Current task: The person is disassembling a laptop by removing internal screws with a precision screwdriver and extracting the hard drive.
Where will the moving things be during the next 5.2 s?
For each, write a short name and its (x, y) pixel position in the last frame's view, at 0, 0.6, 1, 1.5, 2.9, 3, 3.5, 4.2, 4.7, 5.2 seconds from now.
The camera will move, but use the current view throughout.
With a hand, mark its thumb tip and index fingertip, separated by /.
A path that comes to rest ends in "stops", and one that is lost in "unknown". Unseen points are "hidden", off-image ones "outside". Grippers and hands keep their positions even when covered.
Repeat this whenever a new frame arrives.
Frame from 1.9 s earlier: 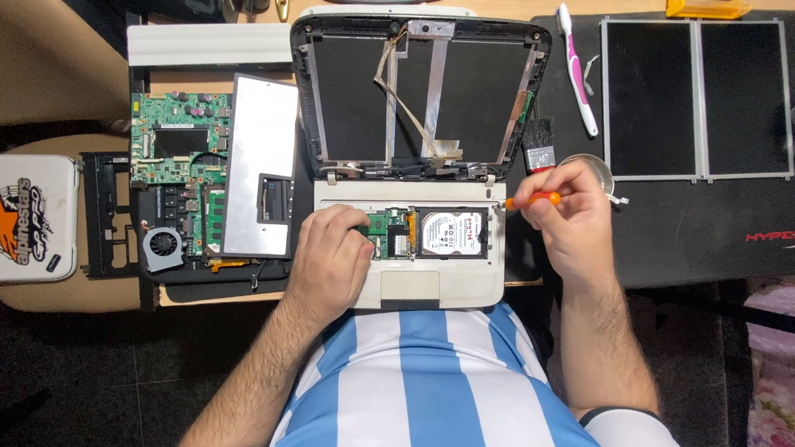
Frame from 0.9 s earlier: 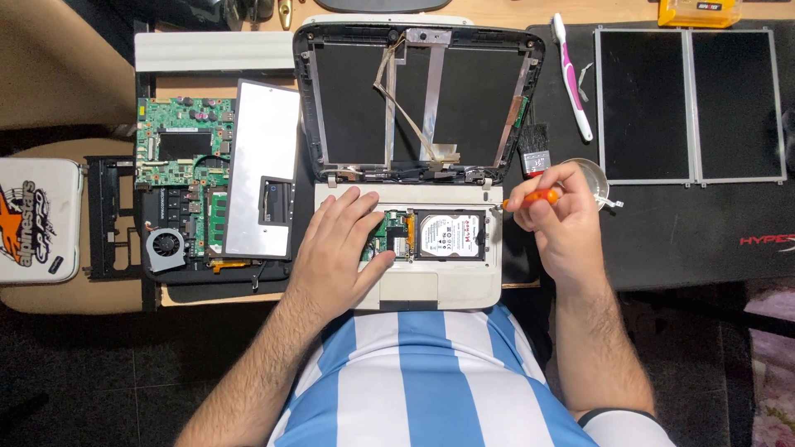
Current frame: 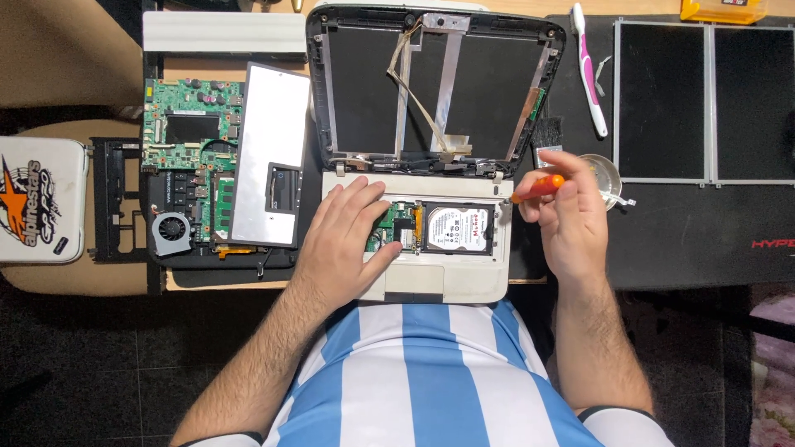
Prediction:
orange precision screwdriver: (534, 190) (556, 189) (659, 189) (656, 199) (533, 247) (530, 248) (531, 241) (529, 242) (533, 246) (556, 226)
right hand: (571, 181)/(543, 154) (551, 184)/(559, 157) (629, 176)/(638, 180) (632, 186)/(617, 191) (537, 255)/(525, 243) (526, 254)/(529, 233) (550, 248)/(540, 225) (561, 237)/(527, 229) (532, 255)/(537, 233) (596, 217)/(560, 195)

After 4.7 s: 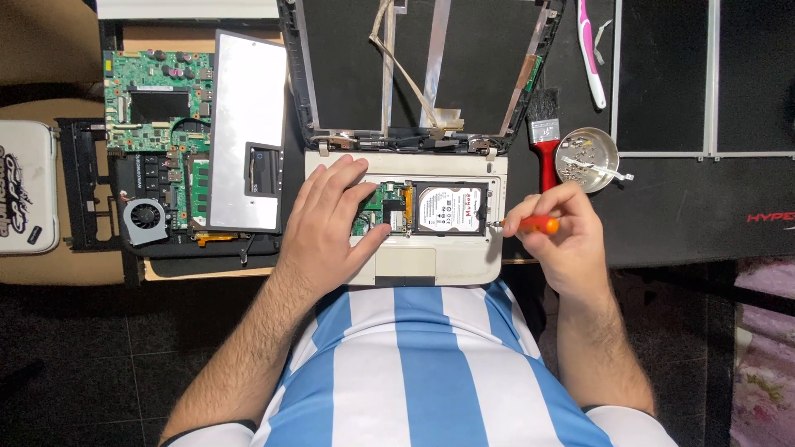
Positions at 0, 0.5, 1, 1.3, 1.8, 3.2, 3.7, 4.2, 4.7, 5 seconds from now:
orange precision screwdriver: (527, 225) (551, 204) (655, 178) (671, 179) (592, 180) (524, 189) stops
right hand: (526, 234)/(532, 211) (593, 193)/(556, 170) (638, 161)/(638, 163) (658, 162)/(655, 166) (560, 176)/(572, 170) (529, 187)/(542, 174) (563, 175)/(563, 163) (561, 178)/(551, 161) (554, 185)/(557, 171) (574, 176)/(546, 158)

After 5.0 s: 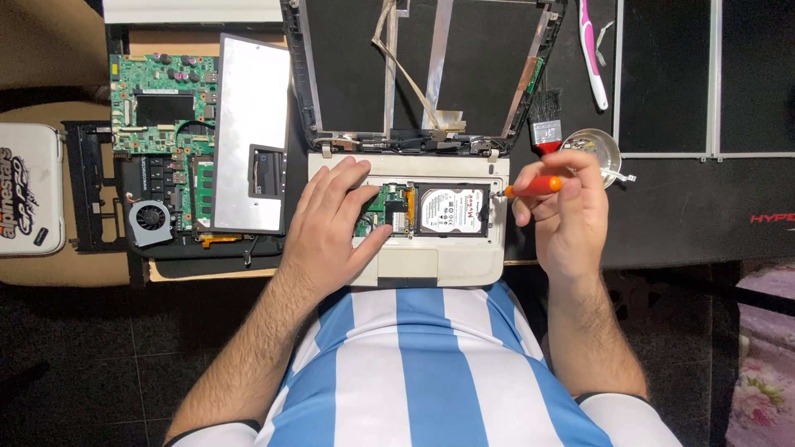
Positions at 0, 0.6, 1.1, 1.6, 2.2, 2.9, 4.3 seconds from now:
orange precision screwdriver: (530, 187) (527, 184) (545, 183) (651, 171) (611, 179) (440, 172) (435, 182)
right hand: (575, 178)/(548, 160) (556, 177)/(534, 160) (561, 182)/(554, 164) (628, 156)/(626, 163) (572, 164)/(578, 165) (422, 183)/(437, 158) (421, 185)/(425, 150)

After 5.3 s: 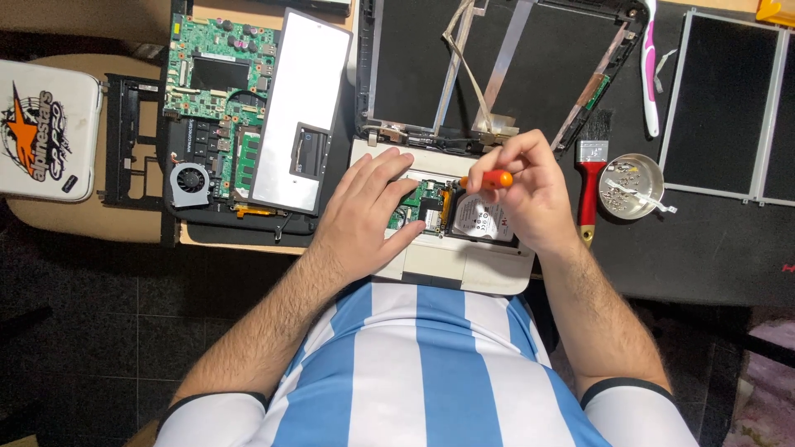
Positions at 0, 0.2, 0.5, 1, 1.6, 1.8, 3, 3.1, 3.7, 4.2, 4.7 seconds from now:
orange precision screwdriver: (484, 180) (483, 174) (481, 170) (485, 171) (484, 169) (490, 170) (723, 198) (721, 198) (688, 195) (502, 221) (513, 227)
left hand: (425, 223)/(416, 185) (426, 223)/(416, 184) (425, 222)/(417, 184) (458, 263)/(456, 223) (465, 265)/(450, 227) (464, 268)/(452, 224) (442, 242)/(436, 220) (441, 241)/(434, 221) (442, 240)/(434, 225) (459, 238)/(463, 235) (450, 244)/(455, 244)
right hand: (506, 188)/(497, 158) (512, 168)/(489, 160) (504, 167)/(479, 153) (510, 174)/(492, 137) (482, 173)/(486, 151) (488, 175)/(492, 150) (706, 182)/(704, 188) (705, 182)/(699, 187) (656, 178)/(638, 187) (476, 226)/(459, 240) (480, 227)/(486, 218)

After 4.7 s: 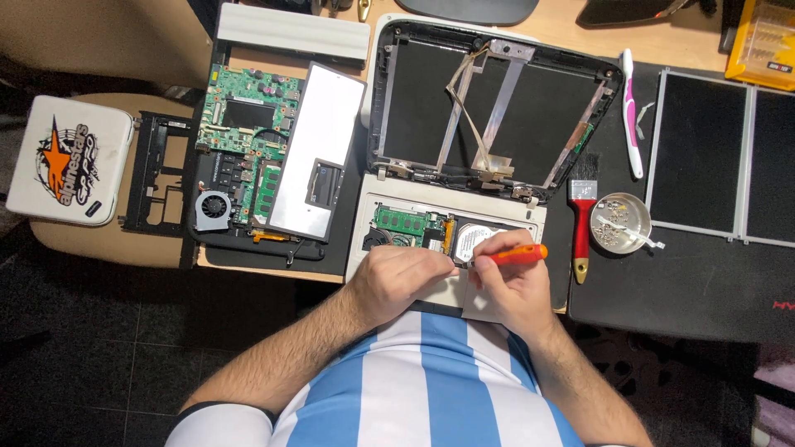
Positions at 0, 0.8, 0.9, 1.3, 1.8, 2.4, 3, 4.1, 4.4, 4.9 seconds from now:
orange precision screwdriver: (509, 257) (499, 253) (499, 254) (494, 263) (465, 243) (437, 221) (422, 223) (421, 232) (434, 243) (482, 278)
hard drive in black caddy: (479, 242) (479, 242) (479, 242) (479, 242) (479, 242) (489, 251) (502, 253) (648, 293) stops
left hand: (451, 270)/(455, 271) (447, 255)/(456, 252) (446, 255)/(454, 254) (449, 262)/(454, 253) (437, 246)/(442, 243) (403, 226)/(417, 249) (427, 238)/(413, 247) (431, 241)/(409, 250) (427, 258)/(423, 259) (445, 265)/(448, 268)
right hand: (479, 257)/(485, 248) (486, 257)/(519, 241) (486, 257)/(518, 242) (474, 268)/(500, 260) (547, 244)/(567, 235) (529, 247)/(536, 264) (520, 250)/(534, 222) (669, 290)/(714, 283) (667, 279)/(719, 276) (464, 283)/(466, 268)

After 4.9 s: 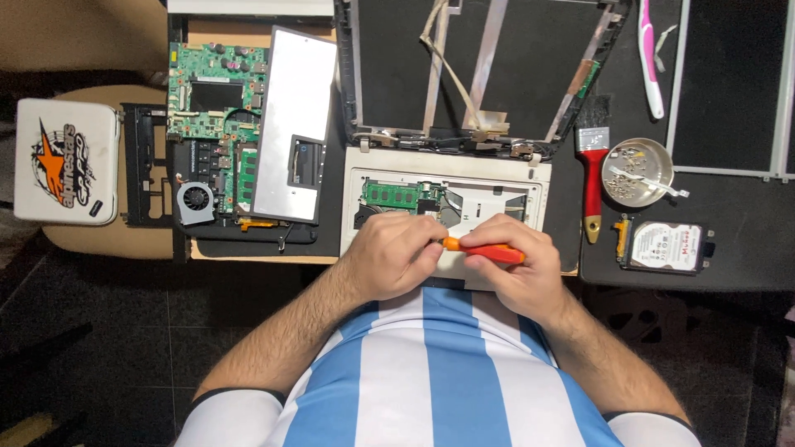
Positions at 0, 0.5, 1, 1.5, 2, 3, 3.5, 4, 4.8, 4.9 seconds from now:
orange precision screwdriver: (479, 250) (540, 219) (451, 224) (447, 230) (448, 232) (472, 205) (449, 210) (462, 213) (457, 212) (456, 204)
left hand: (438, 239)/(443, 241) (423, 210)/(424, 215) (433, 233)/(428, 227) (433, 232)/(429, 226) (433, 232)/(426, 228) (433, 235)/(424, 228) (429, 231)/(423, 229) (431, 232)/(423, 230) stops
right hand: (461, 255)/(463, 239) (547, 208)/(526, 222) (457, 224)/(451, 204) (447, 231)/(450, 215) (444, 231)/(447, 215) (455, 204)/(468, 196) (442, 212)/(444, 201) (458, 227)/(472, 200) (459, 221)/(465, 199) (477, 198)/(452, 191)

